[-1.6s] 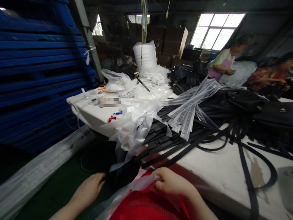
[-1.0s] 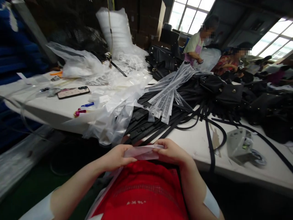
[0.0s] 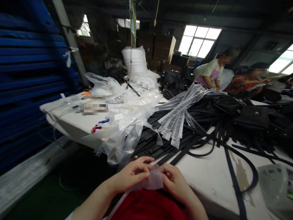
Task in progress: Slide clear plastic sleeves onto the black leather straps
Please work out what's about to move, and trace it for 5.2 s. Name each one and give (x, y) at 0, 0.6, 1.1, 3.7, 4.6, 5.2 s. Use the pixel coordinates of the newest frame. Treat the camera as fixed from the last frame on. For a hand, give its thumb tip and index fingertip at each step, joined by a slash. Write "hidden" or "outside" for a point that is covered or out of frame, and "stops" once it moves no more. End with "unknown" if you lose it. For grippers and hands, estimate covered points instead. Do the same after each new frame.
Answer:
clear plastic sleeve: (152, 178) (159, 192) (150, 174) hidden (129, 202) (149, 179)
black leather strap: hidden hidden hidden (192, 158) (183, 167) (173, 160)
left hand: (150, 175)/(148, 181) (159, 200)/(158, 205) (153, 183)/(154, 187) unknown

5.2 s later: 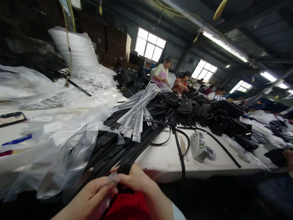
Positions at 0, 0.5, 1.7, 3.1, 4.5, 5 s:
clear plastic sleeve: (108, 186) (72, 217) outside outside hidden hidden
black leather strap: (133, 156) (137, 182) (136, 165) (108, 188) (138, 158) (132, 163)
left hand: (115, 183)/(114, 196) (84, 202)/(79, 217) (96, 204)/(97, 215) (107, 182)/(111, 194) unknown
right hand: (112, 179)/(111, 177) (152, 160)/(146, 162) (147, 155)/(146, 156) (126, 158)/(120, 166) (125, 159)/(115, 174) (112, 173)/(90, 187)

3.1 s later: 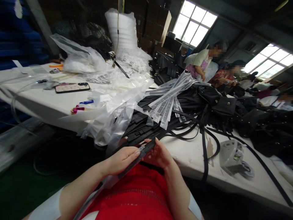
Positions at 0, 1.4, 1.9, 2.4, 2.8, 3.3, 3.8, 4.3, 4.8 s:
clear plastic sleeve: (106, 185) hidden hidden (136, 164) (129, 171) (133, 169) (142, 163) (156, 158) (138, 166)
black leather strap: (140, 156) (167, 142) (161, 145) (163, 142) (156, 149) (158, 148) (164, 144) (172, 143) (163, 144)
right hand: (155, 138)/(148, 143) (157, 139)/(146, 148) (147, 146)/(128, 149) (158, 139)/(140, 143) (168, 132)/(157, 137) (159, 137)/(150, 143) (159, 138)/(148, 147) (165, 140)/(151, 146) (165, 136)/(156, 146)

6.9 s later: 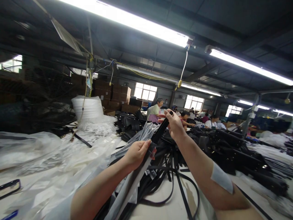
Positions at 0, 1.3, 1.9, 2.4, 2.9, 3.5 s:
clear plastic sleeve: (130, 183) (133, 190) (140, 190) (133, 162) (130, 149) (132, 156)
black leather strap: (143, 164) (134, 187) (140, 190) (133, 162) (130, 149) (132, 156)
left hand: (154, 139)/(155, 153) (157, 127)/(157, 141) (152, 145)/(160, 149) unknown
right hand: (164, 111)/(165, 109) (154, 120)/(146, 129) (129, 195)/(115, 217) unknown

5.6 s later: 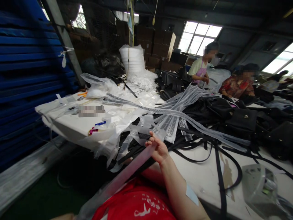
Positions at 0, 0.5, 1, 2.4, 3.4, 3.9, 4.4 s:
clear plastic sleeve: (123, 177) (134, 170) (144, 164) (136, 166) (141, 170) (146, 160) (147, 161)
right hand: (153, 136)/(151, 134) (154, 135)/(149, 136) (156, 135)/(151, 137) (168, 140)/(163, 136) (144, 162)/(142, 155) (145, 155)/(147, 159) (152, 148)/(145, 149)

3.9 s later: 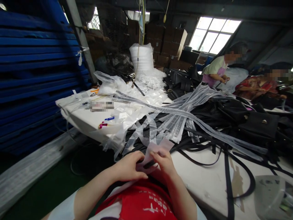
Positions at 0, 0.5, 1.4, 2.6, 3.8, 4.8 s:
clear plastic sleeve: (150, 156) (152, 157) (151, 168) (107, 146) (148, 155) (147, 156)
left hand: (146, 177)/(146, 165) (152, 159)/(149, 160) (150, 172)/(149, 172) (106, 147)/(108, 150) (152, 158)/(150, 166) (151, 162)/(150, 165)
right hand: (150, 152)/(151, 155) (157, 145)/(150, 145) (151, 151)/(154, 156) (111, 131)/(111, 130) (153, 151)/(152, 151) (182, 141)/(181, 145)

